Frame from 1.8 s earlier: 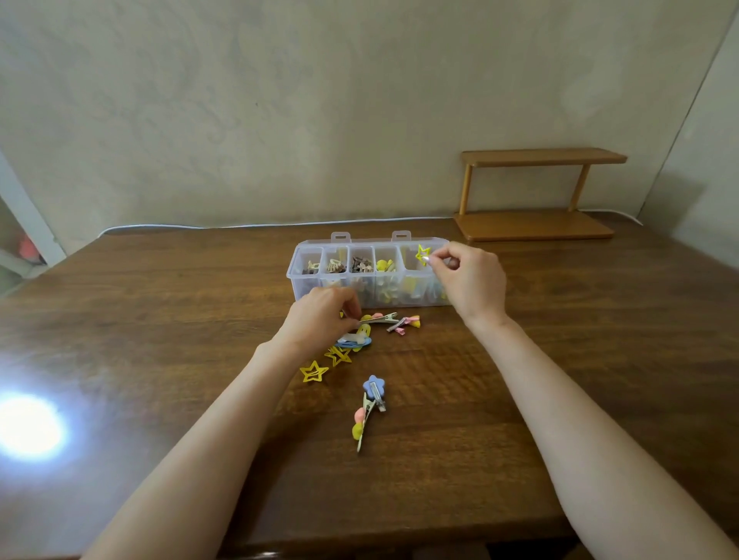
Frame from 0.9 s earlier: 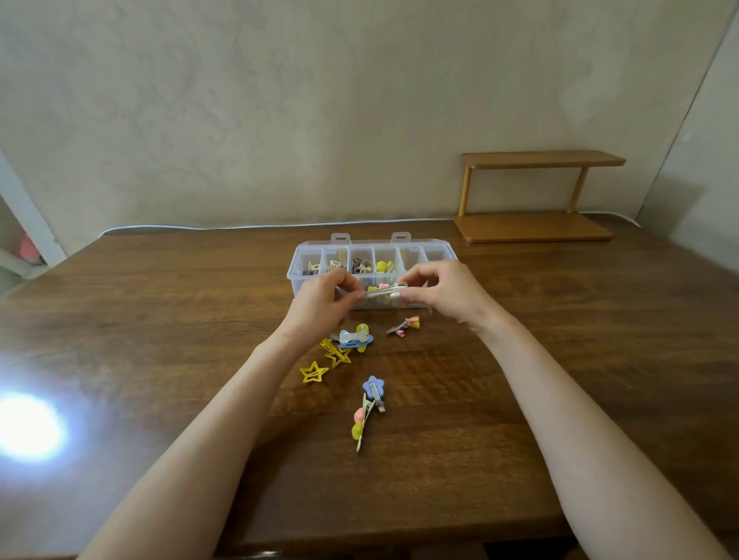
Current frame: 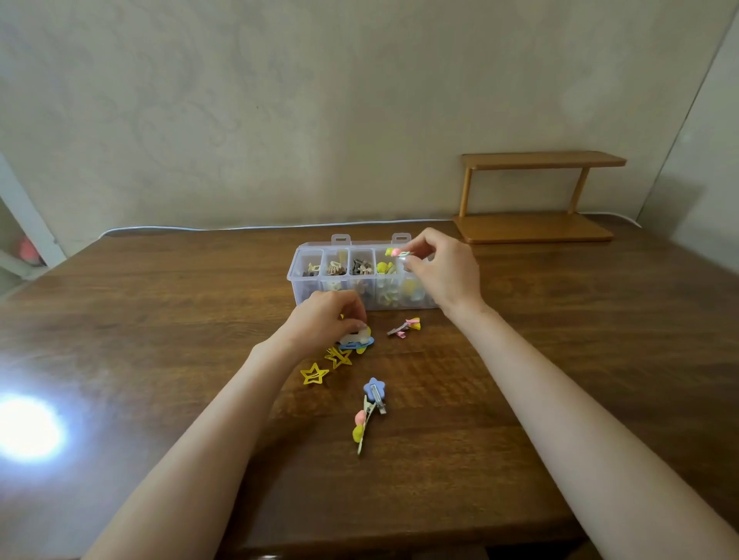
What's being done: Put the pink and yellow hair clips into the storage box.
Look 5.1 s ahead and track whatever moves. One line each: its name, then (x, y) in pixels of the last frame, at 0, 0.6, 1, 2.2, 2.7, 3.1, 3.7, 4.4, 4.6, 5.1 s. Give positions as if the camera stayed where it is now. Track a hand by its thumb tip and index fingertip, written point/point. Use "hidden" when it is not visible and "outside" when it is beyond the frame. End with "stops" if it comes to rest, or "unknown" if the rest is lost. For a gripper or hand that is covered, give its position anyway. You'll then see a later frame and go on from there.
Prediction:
long clip with pink and yellow balls: (396, 253) (385, 268) stops
white hair clip: (356, 337) (358, 336) (359, 324) (452, 247) (456, 264) (436, 267) (444, 253) hidden hidden hidden
yellow snap hair clip: (361, 349) (361, 349) (361, 349) (361, 349) (368, 340) (368, 329) (376, 320) (387, 301) (386, 288) (428, 254)
blue snap hair clip: (358, 344) (358, 344) (358, 344) (358, 344) (358, 344) (358, 344) (358, 344) (358, 344) (358, 344) (382, 346)
left hand: (363, 322)/(363, 319) (355, 337)/(353, 327) (360, 327)/(352, 318) (358, 329)/(370, 317) (361, 330)/(356, 320) (362, 316)/(357, 311) (363, 309)/(363, 306) (371, 295)/(371, 292) (372, 288)/(372, 284) (378, 349)/(365, 335)
right hand: (405, 253)/(404, 253) (386, 253)/(392, 253) (378, 293)/(373, 297) (467, 248)/(467, 243) (466, 256)/(457, 242) (440, 265)/(439, 255) (460, 251)/(452, 253) (418, 260)/(410, 262) (382, 291)/(392, 294) (447, 251)/(442, 253)

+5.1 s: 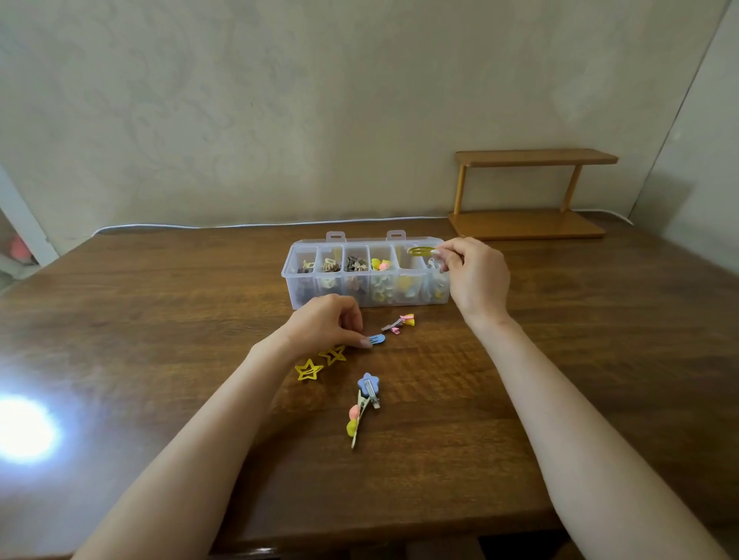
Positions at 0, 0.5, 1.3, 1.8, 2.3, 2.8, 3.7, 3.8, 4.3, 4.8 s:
yellow snap hair clip: (421, 251) (410, 256) (406, 286) stops
blue snap hair clip: (374, 339) (373, 337) (379, 298) (378, 286) (415, 248) hidden hidden hidden hidden hidden
yellow alligator hair clip: (333, 318) (333, 318) (333, 318) (333, 318) (327, 323) (338, 320) (373, 300) (375, 297) (381, 293) (415, 253)
left hand: (373, 345)/(360, 331) (369, 339)/(363, 330) (368, 298)/(365, 296) (362, 287)/(366, 283) (336, 296)/(315, 298) (340, 319)/(325, 317) (371, 300)/(371, 293) (371, 299)/(373, 291) (372, 294)/(370, 282) (391, 332)/(387, 318)
right hand: (440, 248)/(435, 249) (426, 252)/(427, 253) (401, 258)/(397, 253) (386, 288)/(374, 275) (428, 248)/(422, 246) (417, 256)/(421, 256) (375, 298)/(373, 295) (381, 293)/(380, 293) (385, 284)/(384, 285) (431, 248)/(427, 245)

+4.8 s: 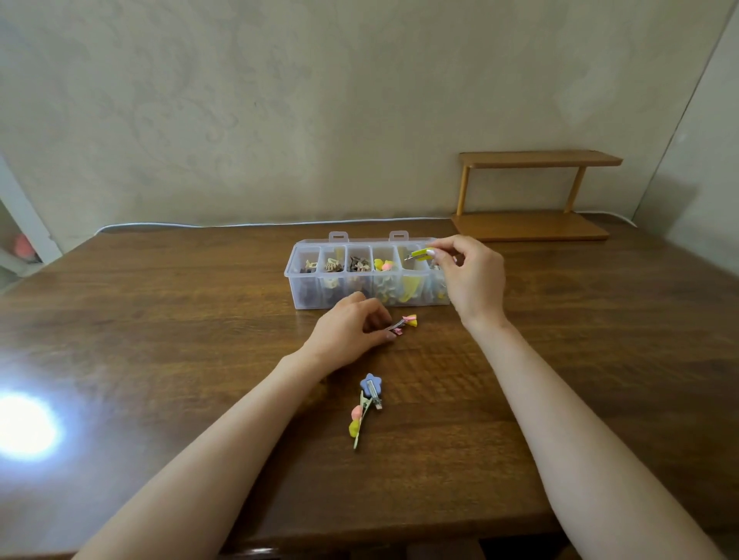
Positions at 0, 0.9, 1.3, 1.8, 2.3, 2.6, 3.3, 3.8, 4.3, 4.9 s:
thin grey-purple hair clip: (396, 327) (391, 306) (391, 294) (451, 248) hidden hidden hidden hidden hidden hidden
small pink hair clip: (398, 333) (398, 333) (398, 333) (398, 333) (397, 336) (401, 331) (395, 310) (451, 255) hidden hidden
small pink and yellow hair clip: (410, 320) (410, 320) (410, 320) (410, 320) (410, 320) (410, 320) (410, 320) (411, 323) (404, 323) (405, 278)
left hand: (394, 332)/(390, 318) (378, 307)/(379, 303) (382, 298)/(382, 295) (396, 334)/(399, 324) (396, 335)/(390, 329) (383, 313)/(380, 310) (377, 310)/(380, 304) (409, 323)/(423, 312) (399, 315)/(403, 313) (384, 291)/(383, 289)
right hand: (434, 249)/(430, 246) (458, 233)/(448, 234) (396, 293)/(396, 292) (461, 247)/(454, 236) (433, 256)/(421, 251) (391, 317)/(389, 313) (392, 314)/(397, 313) (453, 249)/(454, 248) (430, 259)/(424, 259) (408, 282)/(409, 280)

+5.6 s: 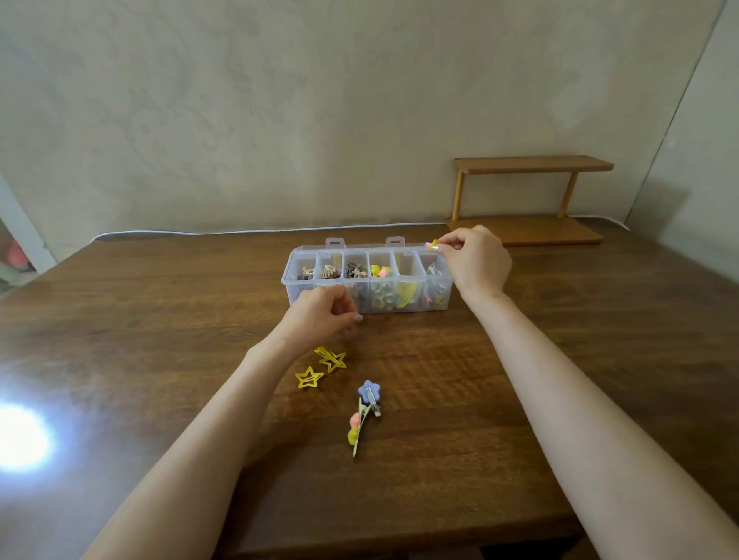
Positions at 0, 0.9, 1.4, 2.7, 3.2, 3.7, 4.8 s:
small pink and yellow hair clip: (433, 245) (427, 265) (427, 265) (427, 265) hidden hidden hidden
yellow star hair clip: (333, 360) (333, 361) (339, 357) (361, 340) (417, 273) (432, 260) (432, 269)
yellow star hair clip: (308, 378) (308, 378) (308, 378) (308, 378) (308, 378) (308, 378) (326, 357)
left hand: (360, 316)/(352, 316) (333, 356)/(317, 341) (338, 350)/(329, 339) (349, 321)/(349, 313) (363, 317)/(358, 314) (365, 321)/(359, 316) (325, 370)/(317, 354)
right hand: (441, 239)/(444, 237) (393, 283)/(390, 285) (385, 294)/(383, 296) (358, 347)/(362, 338) (422, 261)/(426, 259) (451, 261)/(442, 256) (383, 301)/(365, 305)

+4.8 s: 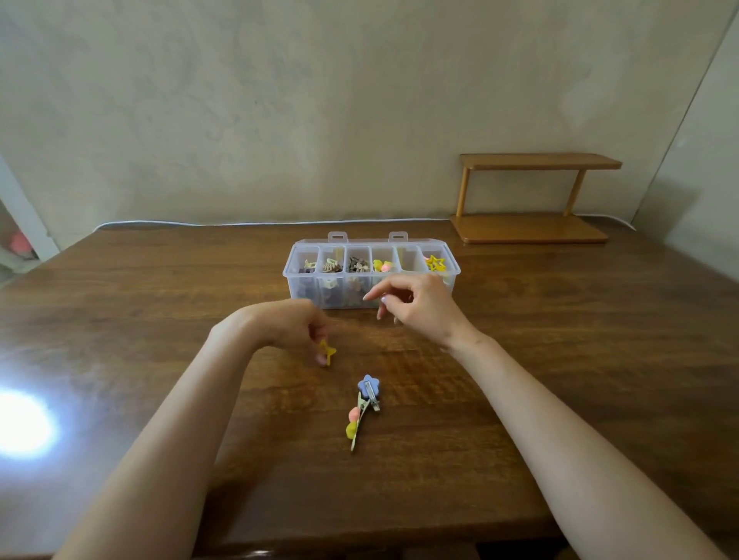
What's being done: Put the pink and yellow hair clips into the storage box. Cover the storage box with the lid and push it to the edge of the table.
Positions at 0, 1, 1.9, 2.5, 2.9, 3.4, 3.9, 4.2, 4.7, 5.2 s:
yellow star hair clip: (327, 351) (409, 269) hidden hidden hidden hidden hidden hidden hidden hidden
blue flower hair clip: (368, 387) (368, 387) (356, 343) (368, 324) (392, 309) (440, 242) (432, 254) stops
long clip with pink and yellow balls: (356, 421) (356, 421) (356, 421) (377, 368) (396, 346) (403, 347) (400, 324) (391, 293) (396, 245) (381, 265)
left hand: (325, 364)/(317, 348) (387, 304)/(376, 310) (362, 329)/(349, 331) (367, 324)/(363, 328) (394, 319)/(395, 308) (411, 356)/(396, 341) (394, 326)/(398, 318) (377, 302)/(383, 290) (356, 279)/(354, 270) (359, 286)/(360, 276)
right hand: (384, 296)/(367, 299) (425, 246)/(422, 240) (372, 377)/(350, 379) (382, 370)/(383, 360) (398, 317)/(399, 305) (453, 239)/(451, 243) (442, 238)/(439, 237) (395, 297)/(388, 287) (414, 243)/(405, 237) (385, 249)/(374, 251)

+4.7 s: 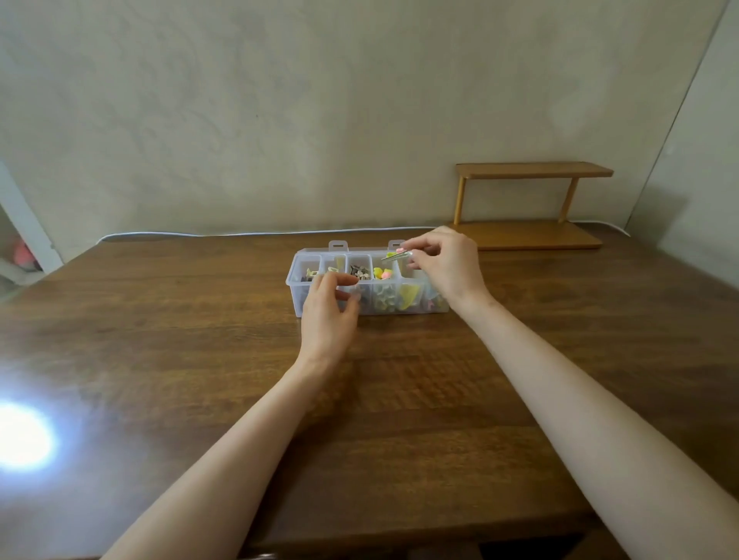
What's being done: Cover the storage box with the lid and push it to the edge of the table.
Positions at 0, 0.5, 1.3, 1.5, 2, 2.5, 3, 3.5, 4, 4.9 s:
long clip with pink and yellow balls: (396, 254) (382, 273) stops
left hand: (357, 287)/(355, 278) (361, 294)/(361, 284) (301, 255)/(312, 267) (298, 256)/(306, 259) (272, 234)/(303, 231) (286, 250)/(304, 249) (290, 263)/(312, 254) (340, 307)/(322, 255) (337, 305)/(321, 259) (332, 304)/(319, 261)
right hand: (413, 251)/(404, 246) (385, 258)/(374, 260) (444, 250)/(435, 252) (444, 258)/(444, 245) (462, 231)/(440, 228) (453, 247)/(441, 243) (451, 259)/(438, 243) (410, 301)/(419, 262) (416, 302)/(420, 264) (419, 301)/(420, 263)

